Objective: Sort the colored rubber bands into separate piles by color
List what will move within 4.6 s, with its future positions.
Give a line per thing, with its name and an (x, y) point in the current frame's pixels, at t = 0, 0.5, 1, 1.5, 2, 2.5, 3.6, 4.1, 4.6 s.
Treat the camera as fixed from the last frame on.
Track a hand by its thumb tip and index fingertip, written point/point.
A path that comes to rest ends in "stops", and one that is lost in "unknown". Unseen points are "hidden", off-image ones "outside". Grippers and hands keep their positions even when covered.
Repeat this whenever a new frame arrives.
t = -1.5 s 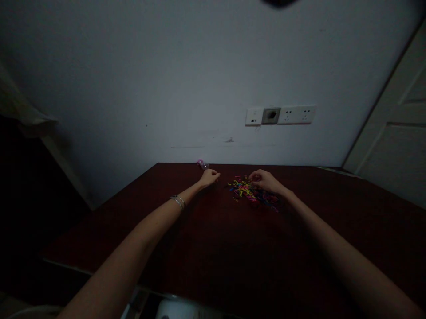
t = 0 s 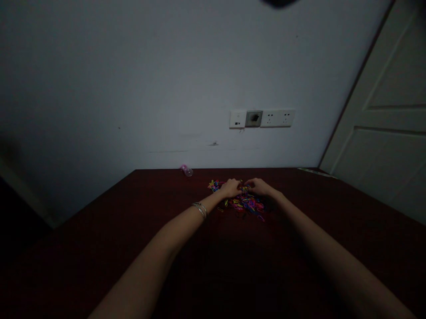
small clear bottle with pink cap: (187, 170) (187, 170) (186, 169) (185, 169) (188, 167) (203, 161) (214, 163) hidden hidden
left hand: (241, 192)/(241, 187) (236, 180)/(237, 187) (194, 161)/(193, 162) (192, 172)/(184, 171) (190, 165)/(190, 170) (205, 168)/(203, 168) (217, 177)/(212, 169) unknown
right hand: (249, 189)/(244, 186) (255, 186)/(252, 185) (280, 193)/(278, 188) (288, 192)/(282, 190) (243, 182)/(238, 178) (254, 179)/(249, 178) (282, 191)/(279, 188) (281, 190)/(279, 188) (258, 179)/(257, 174)

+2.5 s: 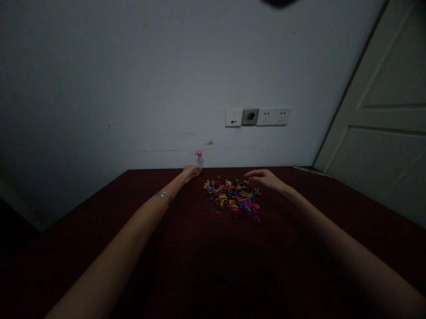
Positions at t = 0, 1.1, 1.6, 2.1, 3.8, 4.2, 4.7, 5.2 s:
small clear bottle with pink cap: (199, 160) (210, 162) hidden hidden (191, 162) (209, 152) (230, 158) (226, 162)
left hand: (200, 168)/(199, 168) (213, 177)/(208, 169) unknown
right hand: (250, 179)/(245, 177) (278, 191)/(275, 187) (277, 190)/(275, 187) (254, 178)/(253, 174) (190, 169)/(191, 163) (208, 157)/(210, 151) (229, 162)/(232, 155) (225, 167)/(229, 160)

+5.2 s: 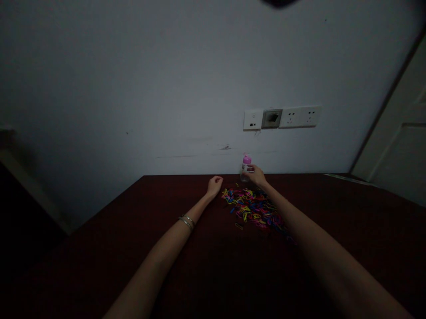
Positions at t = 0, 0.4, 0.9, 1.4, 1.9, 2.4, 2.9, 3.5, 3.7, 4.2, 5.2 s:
small clear bottle with pink cap: (246, 168) (255, 167) (258, 169) (255, 170) stops
left hand: (222, 179)/(223, 180) (222, 180)/(224, 180) (220, 179)/(223, 180) (219, 177)/(224, 180) (220, 178)/(224, 181) (216, 176)/(221, 179) (214, 175)/(216, 177) (232, 194)/(231, 198) (232, 214)/(234, 215) (233, 224)/(234, 220) (232, 222)/(234, 223)
right hand: (243, 173)/(247, 166) (253, 172)/(256, 165) (254, 172)/(259, 167) (251, 178)/(256, 168) (250, 181)/(256, 171) unknown

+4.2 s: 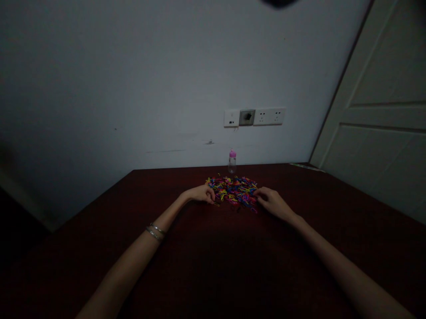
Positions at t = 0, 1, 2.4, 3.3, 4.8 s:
yellow rubber band: (217, 205) (217, 205) (219, 215) stops
left hand: (214, 205)/(214, 202) (213, 204)/(215, 205) (215, 205)/(214, 204) (219, 217)/(217, 215) (216, 202)/(218, 203)
right hand: (259, 197)/(253, 197) (259, 198)/(253, 198) (244, 209)/(237, 209) (242, 216)/(233, 212) (270, 195)/(265, 194)

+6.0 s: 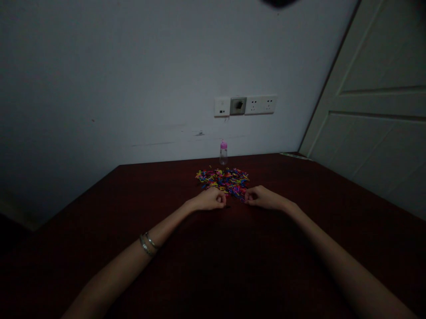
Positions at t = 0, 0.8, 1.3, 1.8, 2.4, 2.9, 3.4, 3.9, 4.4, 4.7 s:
blue rubber band: hidden hidden hidden hidden (243, 201) (255, 205) stops
left hand: (222, 205)/(224, 207) (201, 181)/(200, 185) unknown
right hand: (249, 203)/(247, 205) (248, 202)/(247, 204) (248, 209)/(246, 210) (260, 185)/(261, 189) (260, 185)/(261, 188) (262, 185)/(261, 188) (265, 191)/(261, 191) (258, 207)/(254, 205) stops

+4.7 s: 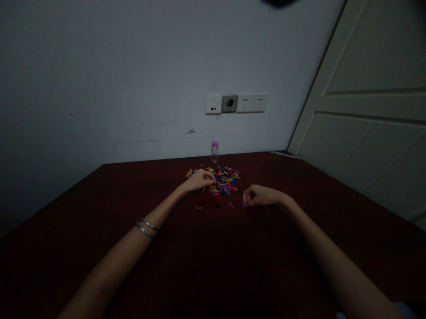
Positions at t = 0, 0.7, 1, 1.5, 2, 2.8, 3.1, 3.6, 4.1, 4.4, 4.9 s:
left hand: (215, 182)/(215, 184) (202, 177)/(203, 178) (201, 178)/(202, 180) (201, 179)/(201, 181) (216, 182)/(216, 184) (232, 206)/(233, 206) (225, 194)/(226, 192) (209, 179)/(211, 180) (193, 170)/(194, 172) (186, 171)/(188, 172) (188, 174)/(190, 175)
right hand: (249, 206)/(246, 206) (246, 207)/(245, 206) (250, 206)/(248, 205) (252, 208)/(248, 209) (254, 203)/(251, 204) (254, 202)/(252, 203) (252, 202)/(250, 204) (249, 197)/(247, 197) (250, 191)/(246, 187) (253, 189)/(245, 184) (252, 191)/(247, 189)

